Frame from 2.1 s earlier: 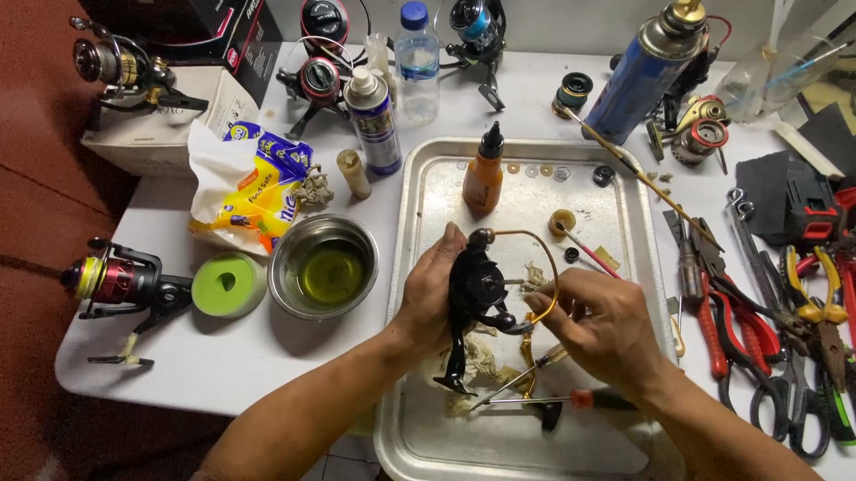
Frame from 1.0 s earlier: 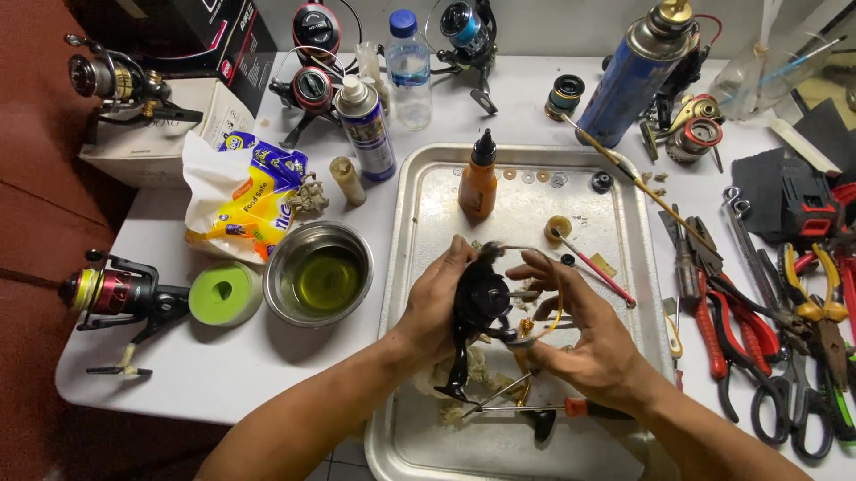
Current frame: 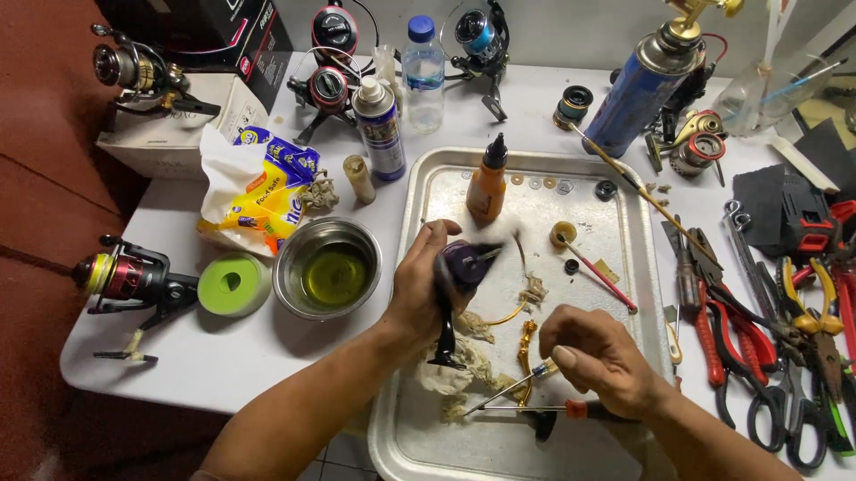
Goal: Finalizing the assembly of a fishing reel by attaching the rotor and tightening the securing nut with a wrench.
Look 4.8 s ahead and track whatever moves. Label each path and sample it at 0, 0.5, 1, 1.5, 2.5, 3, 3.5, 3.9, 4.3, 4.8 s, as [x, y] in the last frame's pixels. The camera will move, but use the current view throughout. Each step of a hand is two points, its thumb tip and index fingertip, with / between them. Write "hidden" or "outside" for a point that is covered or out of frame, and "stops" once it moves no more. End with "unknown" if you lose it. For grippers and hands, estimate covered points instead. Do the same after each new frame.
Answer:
black and purple fishing reel with gold bail: [461, 269] [460, 269] [459, 268] [461, 268] [479, 286] [468, 275] [465, 271] [464, 271] [469, 272] [483, 284]
left hand: [440, 224]/[457, 235] [435, 224]/[461, 230] [435, 223]/[458, 235] [436, 224]/[459, 237] [464, 239]/[479, 250] [439, 229]/[458, 238] [438, 227]/[454, 241] [441, 231]/[459, 240] [441, 228]/[460, 241] [464, 241]/[481, 250]
right hand: [558, 353]/[544, 361] [552, 337]/[549, 352] [547, 335]/[531, 340] [544, 335]/[529, 339] [573, 339]/[567, 307] [571, 377]/[557, 354] [552, 380]/[542, 388] [544, 368]/[540, 377] [545, 366]/[538, 373] [556, 337]/[549, 311]

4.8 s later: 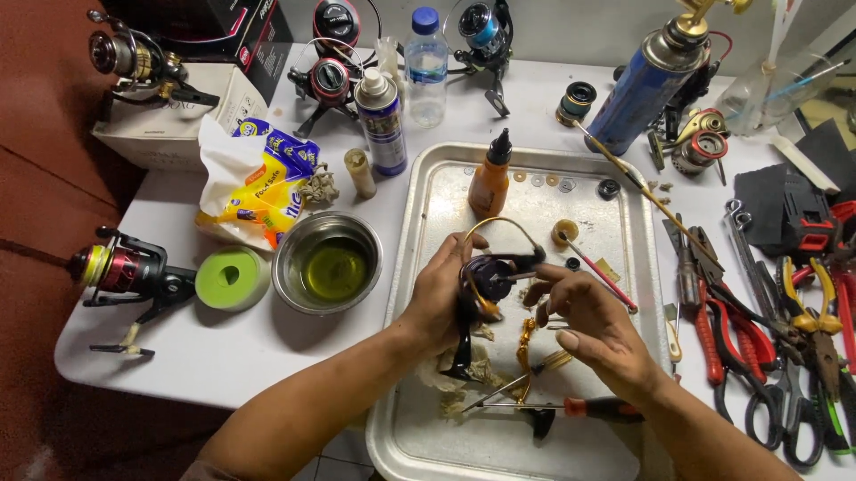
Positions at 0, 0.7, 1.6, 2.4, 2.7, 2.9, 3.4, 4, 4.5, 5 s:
black and purple fishing reel with gold bail: [486, 281] [470, 251] [481, 255] [518, 273] [530, 293] [530, 291] [520, 277] [517, 272] [516, 271] [523, 276]
left hand: [467, 237]/[483, 246] [425, 221]/[425, 219] [431, 230]/[458, 232] [547, 312]/[548, 286] [555, 335]/[547, 324] [545, 333]/[554, 336] [534, 314]/[540, 303] [533, 308]/[547, 284] [544, 304]/[535, 305] [547, 310]/[535, 316]
right hand: [559, 334]/[552, 308] [563, 370]/[538, 336] [548, 309]/[531, 284] [591, 284]/[592, 245] [631, 329]/[583, 238] [641, 320]/[577, 239] [665, 306]/[630, 281] [643, 312]/[624, 275] [624, 308]/[617, 264] [590, 307]/[581, 242]

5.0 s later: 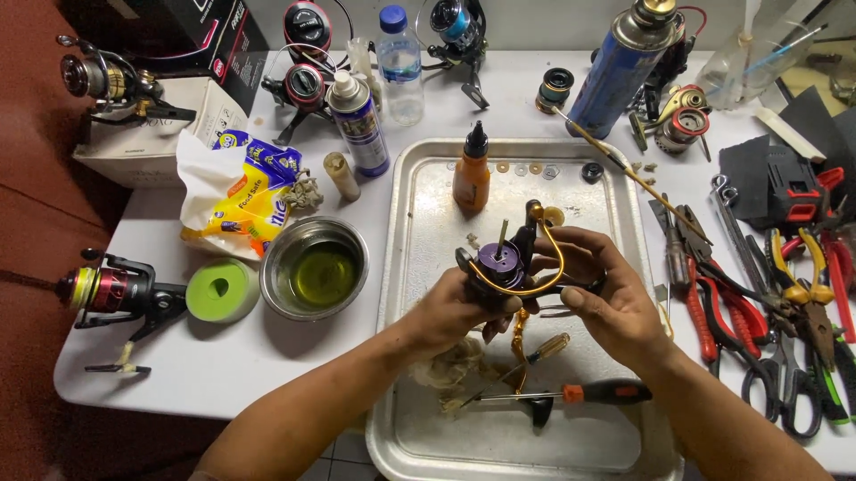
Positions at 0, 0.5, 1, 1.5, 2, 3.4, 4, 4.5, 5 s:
left hand: [525, 300]/[514, 307] [523, 296]/[517, 294] [524, 294]/[516, 300] [523, 294]/[514, 297] [519, 294]/[511, 295] [520, 291]/[514, 290] [522, 295]/[516, 297] [522, 293]/[516, 294] [523, 295]/[523, 290]
right hand: [568, 293]/[558, 229] [590, 308]/[577, 278] [581, 291]/[568, 231] [599, 308]/[565, 248] [592, 293]/[593, 273] [590, 301]/[586, 279] [583, 297]/[578, 255] [585, 299]/[573, 250] [571, 303]/[560, 248]

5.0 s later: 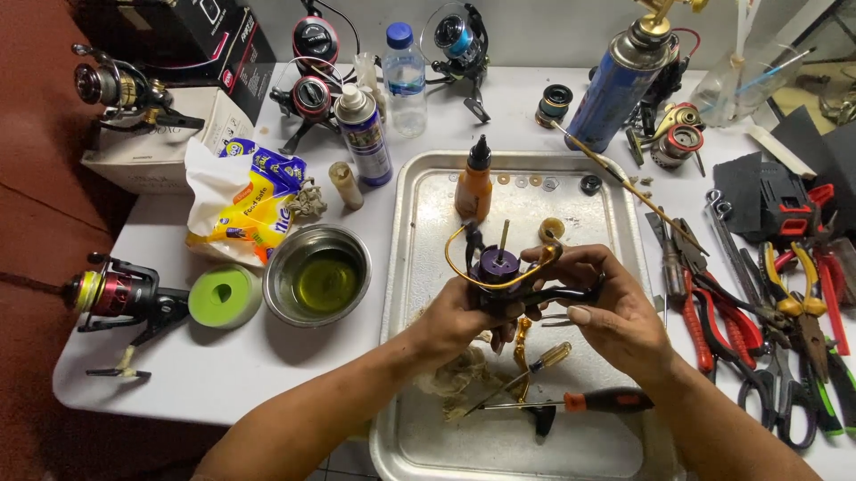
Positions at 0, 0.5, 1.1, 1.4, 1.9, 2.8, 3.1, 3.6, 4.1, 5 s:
black and purple fishing reel with gold bail: [499, 275] [502, 275] [502, 273] [498, 273] [499, 276] [499, 271] [497, 270] [499, 267] [474, 254] [376, 211]
large crumpled stained rag: [453, 374] [453, 374] [453, 374] [453, 374] [453, 374] [453, 374] [453, 374] [453, 374] [453, 374] [424, 362]
left hand: [525, 304]/[525, 299] [529, 307]/[531, 294] [521, 310]/[517, 303] [525, 306]/[519, 304] [522, 308]/[527, 293] [522, 304]/[506, 271] [511, 297]/[503, 271] [505, 291]/[503, 253] [472, 258]/[482, 245] [362, 214]/[388, 198]
right hand: [572, 312]/[561, 259] [574, 324]/[558, 253] [595, 311]/[593, 302] [593, 310]/[594, 303] [593, 308]/[596, 305] [590, 306]/[594, 303] [592, 303]/[593, 298] [587, 306]/[591, 300] [587, 281]/[571, 240] [431, 361]/[436, 349]

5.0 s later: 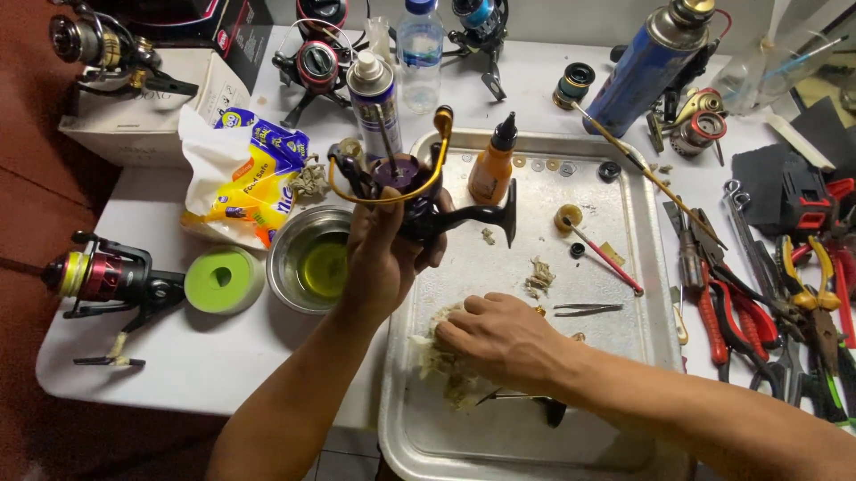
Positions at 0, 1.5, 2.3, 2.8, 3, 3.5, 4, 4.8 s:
black and purple fishing reel with gold bail: [405, 191] [430, 203] [403, 198] [409, 198] [409, 196] [388, 190] [354, 184] [382, 189]
orange bottle with black nozzle: [491, 168] [491, 168] [491, 168] [491, 168] [491, 168] [491, 168] [479, 171] [459, 174]
large crumpled stained rag: [441, 350] [451, 304] stops
small stained rag piece: hidden [552, 234] [518, 268] hidden hidden hidden hidden hidden
orange and black screwdriver: [512, 395] [512, 395] [512, 395] [557, 396] [587, 401] [595, 410] stops
small yellow-handled screwdriver: [559, 354] [559, 354] [559, 354] [540, 361] [559, 370] [609, 379] stops
gold reel handle with black knob: [550, 404] [550, 404] [550, 404] [542, 382] [562, 401] [570, 409] stops
left hand: [393, 195]/[417, 178] [423, 202]/[458, 200] [390, 196]/[432, 200] [393, 194]/[436, 203] [394, 194]/[435, 201] [377, 197]/[403, 173] [336, 190]/[369, 154] [375, 199]/[407, 185]
right hand: [447, 350]/[452, 337] [595, 257]/[590, 229] [552, 290]/[539, 277] [556, 355]/[534, 339] [582, 381]/[571, 371] [541, 260]/[546, 220] [512, 97]/[515, 79] [459, 202]/[472, 182]

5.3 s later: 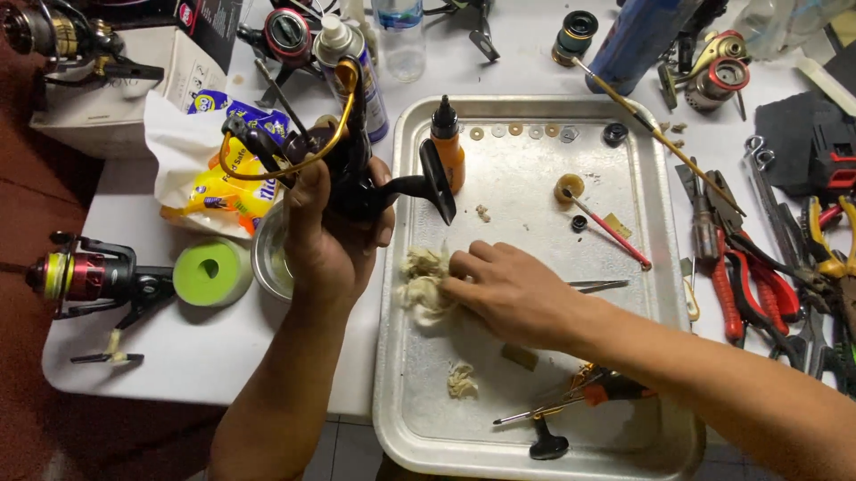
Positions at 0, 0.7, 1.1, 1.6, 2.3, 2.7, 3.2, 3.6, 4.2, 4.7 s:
black and purple fishing reel with gold bail: [334, 163] [327, 170] [336, 168] [362, 175] [469, 230] [471, 230] [412, 188] [411, 176] [408, 171] [413, 178]
large crumpled stained rag: [428, 285] [424, 275] [540, 189] [551, 283] [551, 283] [551, 283] [551, 283] [537, 236] [521, 292] [542, 284]
orange and black screwdriver: [594, 393] [594, 393] [594, 393] [594, 388] [593, 347] [563, 355] [564, 384] stops
small yellow-handled screwdriver: [575, 391] [575, 391] [575, 391] [575, 376] [571, 336] [543, 350] [571, 339] stops
gold reel handle with black knob: [567, 397] [567, 397] [567, 397] [564, 409] [576, 393] [555, 393] [562, 364] stops
metal tweezers: [598, 285] [598, 285] [598, 285] [598, 285] [598, 285] [598, 285] [597, 277] [597, 271] [597, 264] [590, 282]
left hand: [310, 160]/[369, 165] [323, 174]/[360, 162] [314, 175]/[355, 143] [337, 177]/[373, 148] [492, 268]/[479, 205] [493, 266]/[482, 211] [424, 203]/[425, 172] [422, 192]/[424, 167] [418, 186]/[419, 160] [427, 193]/[427, 164]
right hand: [459, 298]/[449, 291] [447, 294]/[409, 249] [567, 216]/[567, 181] [607, 391]/[599, 381] [596, 370]/[601, 362] [559, 382]/[549, 343] [591, 263]/[594, 232] [528, 264]/[523, 222] [522, 330]/[507, 303] [609, 242]/[622, 233]

